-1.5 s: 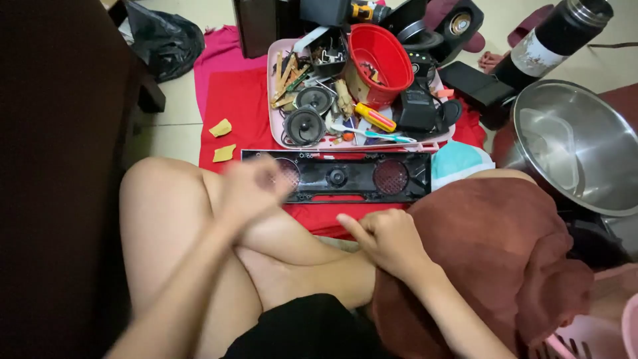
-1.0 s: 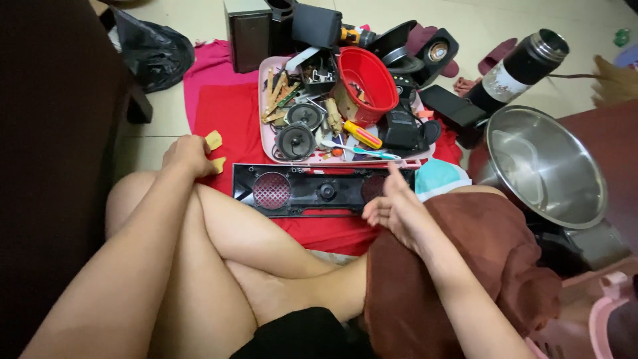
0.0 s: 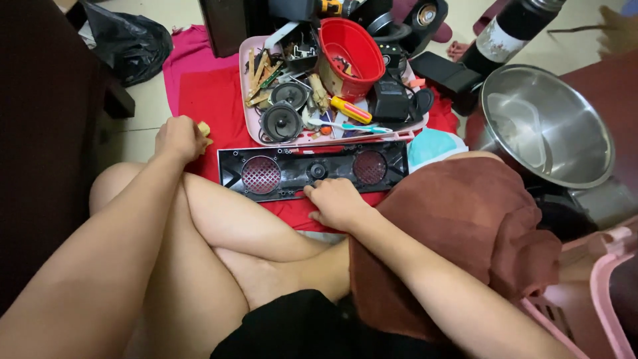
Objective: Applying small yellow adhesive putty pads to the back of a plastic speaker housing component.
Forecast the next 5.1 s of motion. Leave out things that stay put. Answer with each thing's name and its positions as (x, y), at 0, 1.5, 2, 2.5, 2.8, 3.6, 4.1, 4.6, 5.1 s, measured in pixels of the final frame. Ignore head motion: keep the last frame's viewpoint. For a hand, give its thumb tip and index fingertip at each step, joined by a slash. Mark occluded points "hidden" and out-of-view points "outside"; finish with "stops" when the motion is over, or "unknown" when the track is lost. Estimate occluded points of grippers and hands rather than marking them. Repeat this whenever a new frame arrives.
black plastic speaker housing: (316, 171) (330, 166) (332, 163) (330, 178) stops
yellow putty pad: (203, 130) (229, 155) (259, 167) (298, 168) (290, 171) (271, 188) (277, 186) (285, 191) (281, 175)
yellow putty pad: (207, 143) (235, 167) (262, 180) (307, 182) (337, 172) (381, 184) (381, 169) (381, 174) (385, 189)
left hand: (206, 145)/(202, 141) (235, 164)/(232, 166) (267, 177)/(262, 176) (302, 176)/(298, 171) (291, 172)/(292, 171) (261, 174)/(261, 174) (267, 177)/(270, 177) (279, 186)/(276, 186) (271, 171)/(266, 170)
right hand: (314, 218)/(315, 195) (312, 198)/(310, 188) (319, 188)/(322, 178) (302, 192)/(307, 182) (347, 171)/(346, 171) (388, 182)/(382, 180) (391, 171)/(386, 165) (390, 170)/(389, 164) (394, 185)/(391, 179)

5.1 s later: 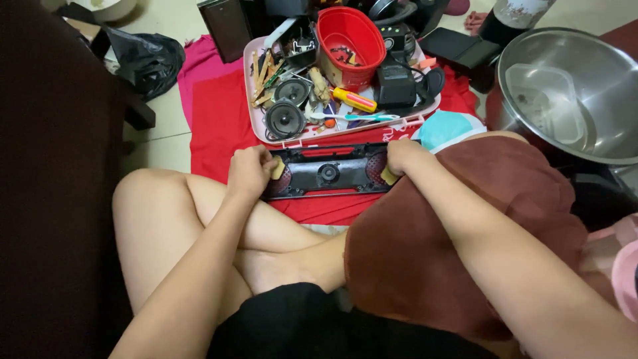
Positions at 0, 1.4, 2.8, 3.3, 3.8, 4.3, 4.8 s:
yellow putty pad: (277, 168) (282, 163) (267, 144) (274, 159) (282, 179) (281, 156) (285, 177)
yellow putty pad: (389, 175) (392, 166) (381, 145) (378, 153) (382, 150) (380, 169) (384, 148)
left hand: (273, 165)/(269, 165) (274, 159)/(274, 160) (258, 140)/(255, 141) (267, 156)/(264, 152) (274, 176)/(273, 172) (274, 150)/(274, 148) (280, 169)/(276, 168)
right hand: (400, 171)/(398, 164) (402, 163)/(398, 165) (387, 150)/(391, 146) (384, 148)/(387, 152) (387, 153)/(395, 147) (386, 169)/(392, 164) (389, 150)/(393, 146)

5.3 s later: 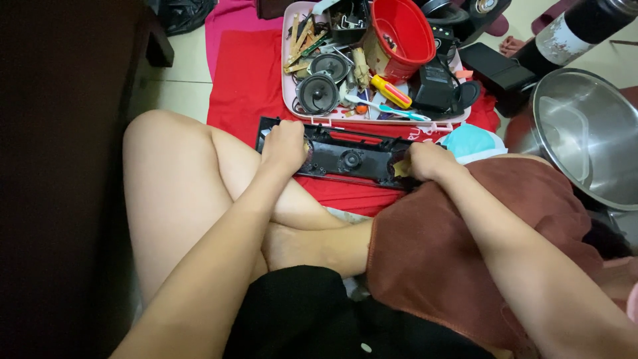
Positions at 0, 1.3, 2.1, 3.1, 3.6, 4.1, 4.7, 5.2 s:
yellow putty pad: (306, 149) (308, 157) (304, 154) (303, 159) (303, 158) (297, 157) (311, 147) (308, 159)
left hand: (302, 148)/(296, 138) (302, 158)/(301, 159) (298, 153)/(297, 149) (301, 151)/(300, 149) (298, 151)/(295, 154) (287, 146)/(285, 149) (306, 141)/(309, 139) (301, 152)/(301, 151)
right hand: (407, 171)/(407, 166) (401, 169)/(397, 165) (418, 163)/(405, 160) (405, 174)/(394, 168) (413, 163)/(406, 161) (417, 156)/(412, 150) (415, 161)/(407, 159) (413, 161)/(400, 160)

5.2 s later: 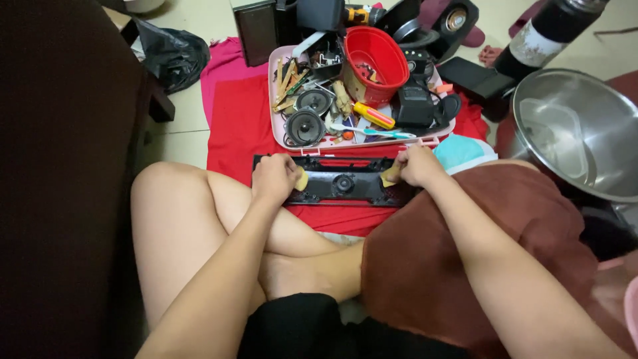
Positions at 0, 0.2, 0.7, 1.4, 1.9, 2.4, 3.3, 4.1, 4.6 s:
yellow putty pad: (301, 179) (291, 179) (297, 175) (298, 185) (295, 184) (289, 181) (297, 171) (295, 187) (300, 164)
yellow putty pad: (390, 177) (393, 174) (391, 171) (395, 183) (390, 185) (394, 188) (406, 194) (395, 162) (403, 193)
left hand: (293, 174)/(294, 173) (284, 170)/(282, 173) (291, 170)/(287, 170) (293, 182)/(290, 182) (286, 174)/(284, 177) (281, 173)/(277, 172) (292, 167)/(288, 168) (284, 181)/(282, 179) (293, 163)/(291, 163)
right hand: (403, 171)/(391, 171) (408, 168)/(400, 168) (404, 169)/(394, 168) (405, 179)/(401, 177) (398, 181)/(393, 179) (398, 184)/(397, 180) (418, 188)/(418, 177) (394, 164)/(397, 157) (415, 188)/(413, 175)

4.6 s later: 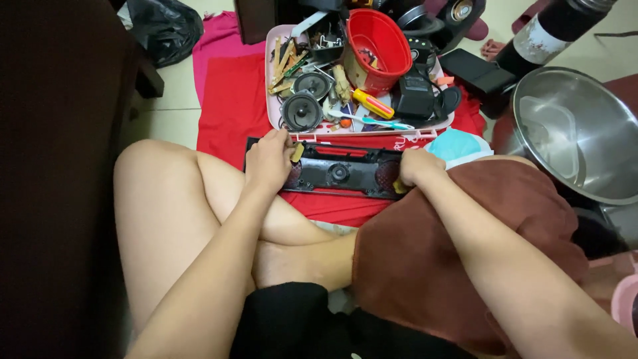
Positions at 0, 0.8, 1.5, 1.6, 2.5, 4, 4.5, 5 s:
yellow putty pad: (297, 153) (291, 173) (294, 155) (295, 154) (294, 173) (318, 170) stops
yellow putty pad: (400, 185) (386, 163) (396, 165) (390, 164) (393, 172) (365, 172) stops
left hand: (290, 151)/(288, 150) (280, 167)/(279, 165) (285, 153)/(283, 153) (288, 152)/(284, 152) (287, 165)/(284, 165) (311, 165)/(311, 168) (314, 170)/(312, 168) (311, 164)/(311, 166)
right hand: (412, 181)/(410, 168) (393, 161)/(388, 157) (406, 160)/(409, 159) (395, 160)/(396, 158) (394, 170)/(397, 165) (372, 170)/(374, 168) stops

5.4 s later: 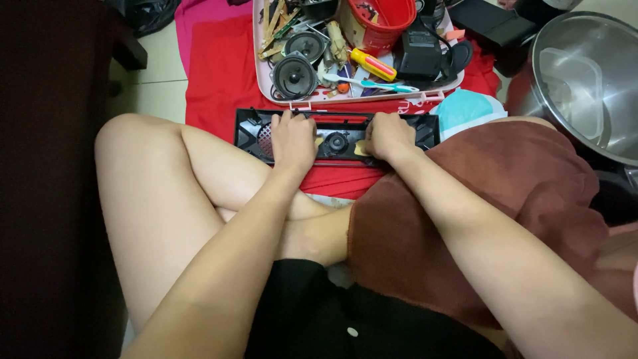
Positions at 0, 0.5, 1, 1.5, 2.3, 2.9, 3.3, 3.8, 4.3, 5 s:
black plastic speaker housing: (337, 140) (337, 141) (338, 141) (338, 143) (341, 149) (344, 151) (339, 134) (330, 104) (316, 145) (301, 91)
yellow putty pad: (318, 142) (318, 141) (281, 138) (210, 133) (230, 103) (233, 128) (194, 97) (253, 90) (202, 116) (214, 51)
yellow putty pad: (362, 148) (364, 143) (358, 142) (360, 144) (363, 140) (364, 144) (361, 131) (353, 104) (352, 134) (336, 78)
left hand: (311, 134)/(311, 135) (311, 135)/(311, 133) (309, 150)/(313, 144) (217, 136)/(204, 115) (239, 105)/(225, 86) (226, 109)/(236, 111) (194, 97)/(182, 73) (264, 96)/(260, 76) (209, 116)/(200, 95) (225, 53)/(215, 26)
right hand: (368, 145)/(368, 147) (370, 142)/(372, 141) (365, 139)/(365, 143) (364, 144)/(366, 148) (369, 141)/(368, 145) (370, 144)/(371, 142) (363, 134)/(368, 131) (358, 106)/(365, 101) (355, 138)/(352, 127) (338, 88)/(344, 66)

